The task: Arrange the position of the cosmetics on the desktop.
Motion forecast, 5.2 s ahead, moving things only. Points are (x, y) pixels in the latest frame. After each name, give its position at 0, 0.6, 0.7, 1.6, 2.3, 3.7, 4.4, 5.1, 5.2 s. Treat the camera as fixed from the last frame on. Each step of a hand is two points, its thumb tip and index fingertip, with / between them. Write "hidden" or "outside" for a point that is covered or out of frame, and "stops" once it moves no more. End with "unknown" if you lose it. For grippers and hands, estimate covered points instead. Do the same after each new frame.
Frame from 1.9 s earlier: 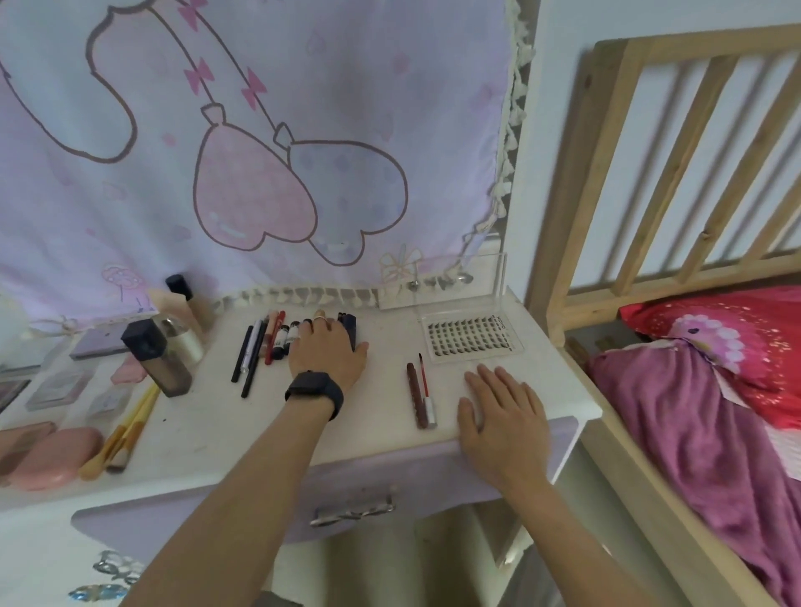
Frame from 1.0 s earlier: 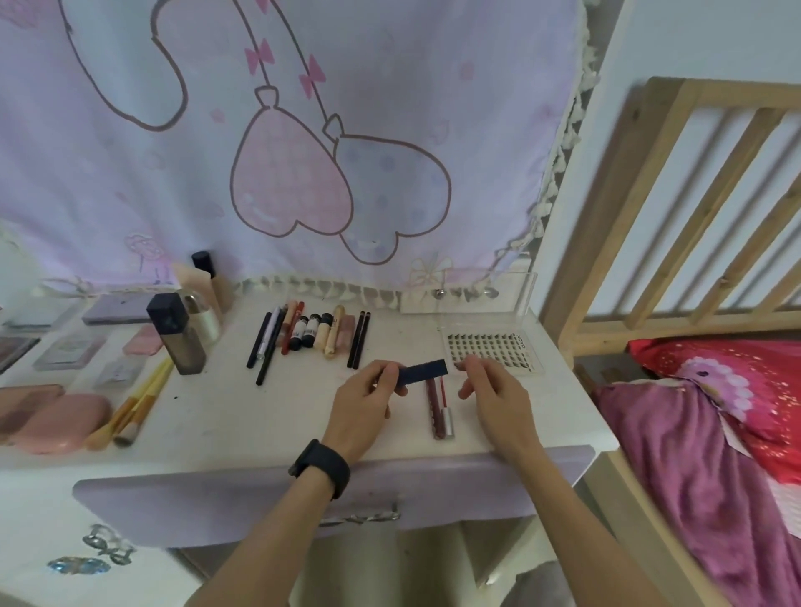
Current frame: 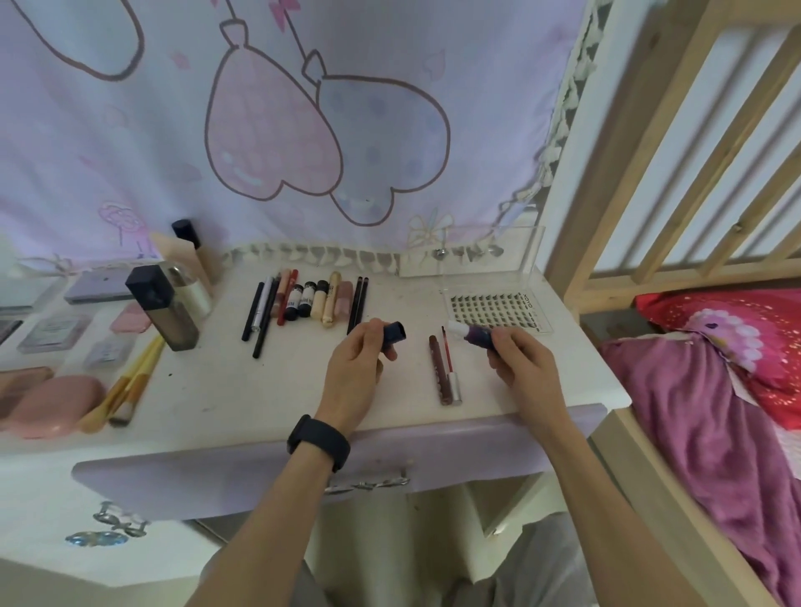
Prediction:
navy lipstick: (473, 334) (481, 316) (477, 314) (342, 339) (340, 346) stops
navy lipstick cap: (393, 333) (386, 326) (371, 327) (326, 353) stops
black eyeliner pencil: (363, 302) (363, 302) (363, 302) (363, 302) (363, 302) (399, 308) (395, 436) (424, 415) (421, 420)
left hand: (372, 321)/(394, 332) (380, 326)/(387, 318) (364, 327)/(372, 319) (318, 354)/(318, 344) (319, 362)/(314, 338) (318, 367)/(310, 334) (400, 409)/(402, 404) (394, 424)/(406, 416) (386, 425)/(399, 417)
right hand: (495, 329)/(487, 354) (494, 331)/(483, 311) (491, 329)/(479, 316) (337, 349)/(344, 337) (345, 369)/(346, 343) (406, 314)/(394, 313) (401, 442)/(383, 438) (468, 384)/(465, 409) (458, 393)/(454, 422)

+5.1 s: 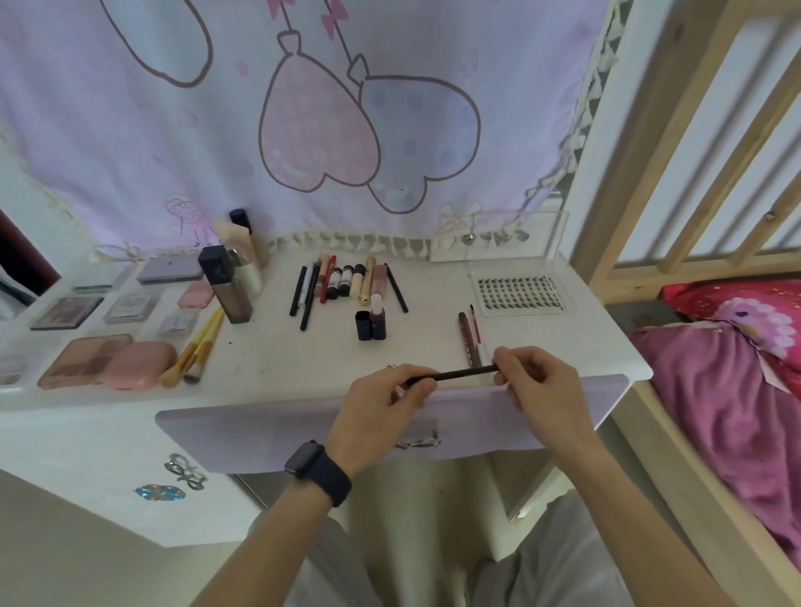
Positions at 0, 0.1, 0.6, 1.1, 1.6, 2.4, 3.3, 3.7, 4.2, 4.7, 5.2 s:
black eyeliner pencil: (457, 373) (454, 378) (459, 390) (497, 351) (512, 313) (463, 280) stops
black eyeliner cap: hidden hidden hidden (395, 343) (453, 301) (445, 281) (457, 292) stops
black eyeliner pencil: (397, 288) (397, 288) (397, 288) (397, 288) (397, 288) (397, 288) (397, 288) (397, 288) (403, 305) (426, 253) (478, 326)
left hand: (429, 381)/(440, 375) (423, 383)/(434, 376) (421, 385)/(427, 397) (393, 355)/(400, 356) (457, 305)/(456, 314) (453, 284)/(437, 293) (447, 276)/(450, 282) (405, 239)/(402, 249) (405, 276)/(389, 268) (425, 255)/(420, 269) (442, 330)/(445, 332)
right hand: (497, 347)/(494, 370) (487, 355)/(484, 381) (488, 371)/(496, 409) (528, 356)/(505, 374) (513, 321)/(510, 329) (467, 282)/(476, 275) (469, 270)/(469, 276) (514, 340)/(514, 332) (521, 338)/(517, 334) (518, 340)/(516, 332) (538, 302)/(519, 310)

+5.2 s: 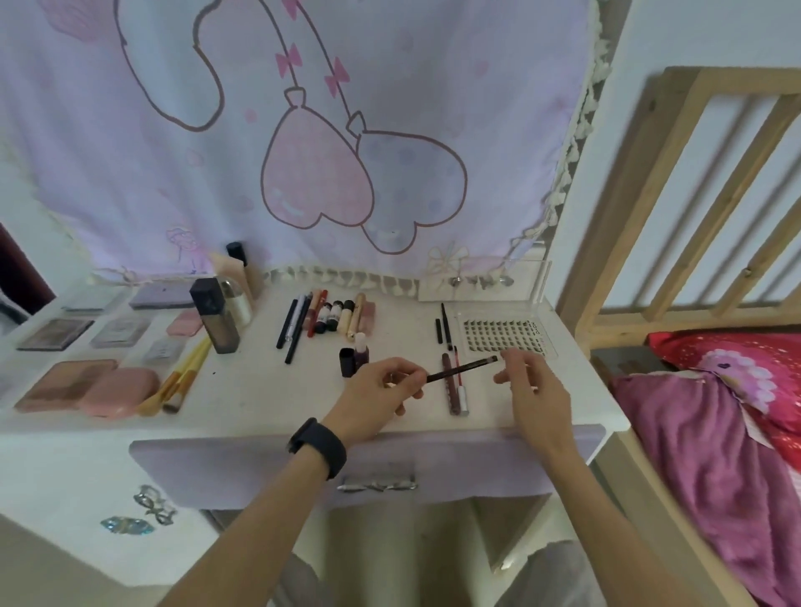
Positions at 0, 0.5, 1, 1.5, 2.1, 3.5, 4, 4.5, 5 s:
black eyeliner pencil: (458, 369) (451, 375) (453, 381) (505, 336) (517, 338) (431, 323) stops
black eyeliner cap: hidden hidden hidden (424, 372) (403, 297) hidden hidden (425, 333) (425, 333)
left hand: (422, 372)/(425, 375) (423, 373)/(433, 369) (419, 373)/(427, 377) (410, 372)/(416, 363) (404, 306)/(406, 311) (423, 325)/(411, 331) (430, 325)/(417, 335) (424, 282)/(422, 287) (287, 366)/(274, 342)
right hand: (515, 350)/(498, 356) (488, 368)/(478, 375) (495, 369)/(484, 379) (531, 365)/(525, 357) (508, 363)/(503, 366) (482, 352)/(478, 352) (496, 390)/(498, 381) (494, 374)/(491, 360) (378, 320)/(372, 304)

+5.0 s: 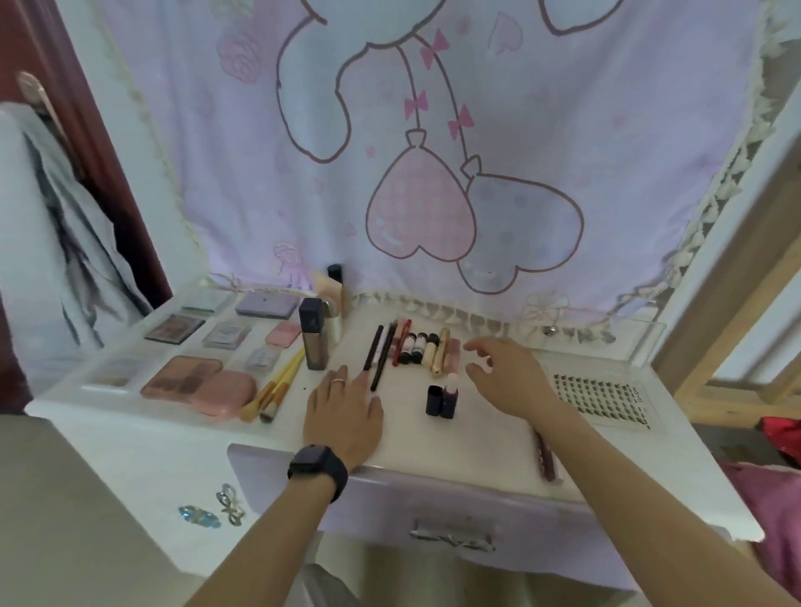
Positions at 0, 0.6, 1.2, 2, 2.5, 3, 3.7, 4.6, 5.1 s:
pink lip gloss tube: (452, 355) (457, 353) (502, 450) (511, 492) (530, 484) (532, 475) (536, 483) (532, 478) (512, 453)
pink lip gloss applicator cap: hidden hidden hidden hidden hidden hidden hidden (577, 483) (627, 472)
left hand: (374, 395)/(362, 367) (374, 394)/(362, 369) (393, 403)/(385, 376) (516, 500)/(496, 482) (532, 488)/(516, 480) (529, 471)/(516, 472) (535, 468)/(531, 494) (529, 449)/(516, 499) (511, 434)/(509, 467)
right hand: (469, 362)/(463, 344) (459, 353)/(459, 350) (523, 463)/(519, 449) (527, 489)/(522, 479) (554, 461)/(545, 483) (558, 476)/(551, 462) (560, 477)/(550, 476) (579, 485)/(564, 464) (629, 474)/(621, 455)

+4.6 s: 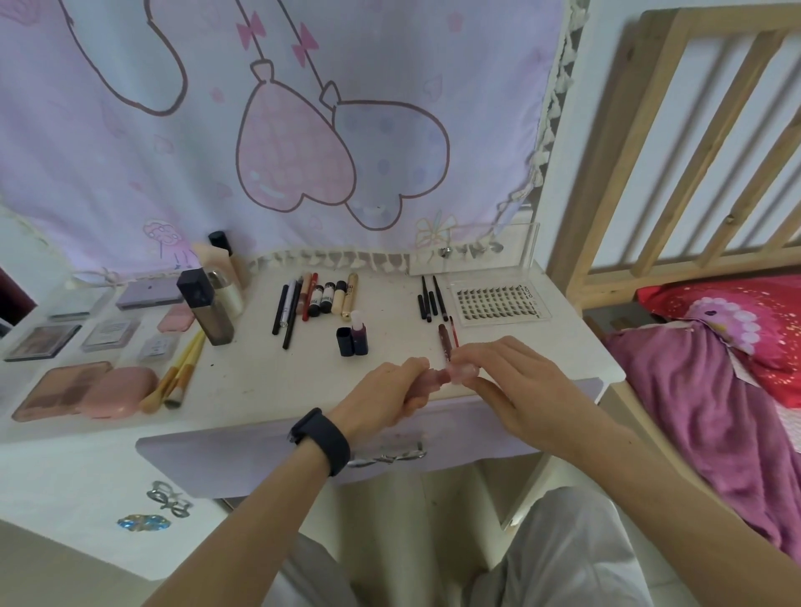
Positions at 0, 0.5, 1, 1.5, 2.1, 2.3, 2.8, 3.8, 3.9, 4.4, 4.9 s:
navy lipstick: (359, 334) (359, 334) (359, 334) (359, 334) (359, 334) (359, 334) (359, 334) (398, 323) (450, 326) (510, 335) (508, 335)
navy lipstick cap: (344, 342) (344, 342) (344, 342) (344, 342) (344, 342) (344, 342) (344, 342) (360, 327) (389, 322) (484, 340) (482, 342)
pink lip gloss tube: (429, 380) (416, 366) (457, 307) (480, 316) (479, 320) stops
pink lip gloss applicator cap: (464, 372) (506, 352) (538, 332) (515, 315) (500, 325) stops
left hand: (428, 357)/(418, 402) (413, 350)/(417, 379) (460, 294)/(469, 322) (492, 314)/(481, 315) (488, 312)/(478, 319) (486, 315)/(475, 321) (485, 310)/(476, 278) (366, 332)/(362, 320) (394, 329)/(390, 315) (486, 336)/(474, 340) (479, 340)/(473, 340)
right hand: (469, 374)/(456, 360) (511, 354)/(503, 340) (531, 327)/(540, 331) (509, 311)/(515, 320) (499, 324)/(498, 320) (499, 325)/(500, 322) (511, 342)/(519, 319) (387, 338)/(394, 334) (438, 342)/(446, 336) (502, 357)/(507, 343) (502, 355)/(502, 336)

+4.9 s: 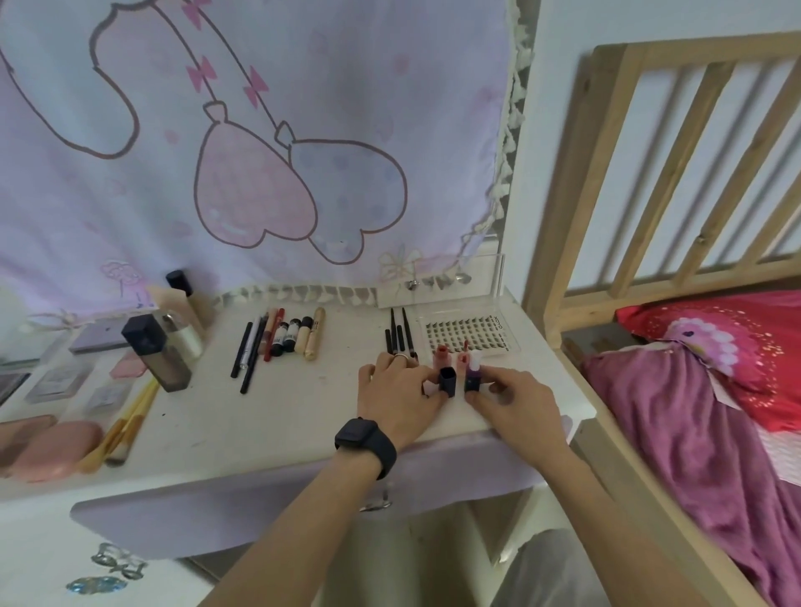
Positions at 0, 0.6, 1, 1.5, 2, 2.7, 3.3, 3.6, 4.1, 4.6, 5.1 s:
gold mascara tube: (314, 333) (314, 333) (314, 333) (313, 324) (326, 333) (292, 390) (296, 391) (297, 390) (297, 394) (297, 395) (285, 389)
left hand: (443, 380)/(439, 379) (417, 376)/(416, 367) (286, 407)/(280, 378) (278, 418)/(277, 384) (280, 418)/(278, 383) (267, 390)/(272, 391) (268, 376)/(261, 419) (269, 377)/(263, 419) (270, 380)/(265, 420) (268, 380)/(264, 421) (258, 373)/(260, 417)
right hand: (469, 394)/(468, 374) (468, 397)/(473, 375) (378, 428)/(378, 401) (297, 335)/(332, 335) (331, 340)/(334, 356) (310, 360)/(313, 396) (304, 370)/(305, 372) (315, 384)/(306, 377) (305, 368)/(314, 365) (309, 370)/(308, 388) (342, 369)/(325, 363)

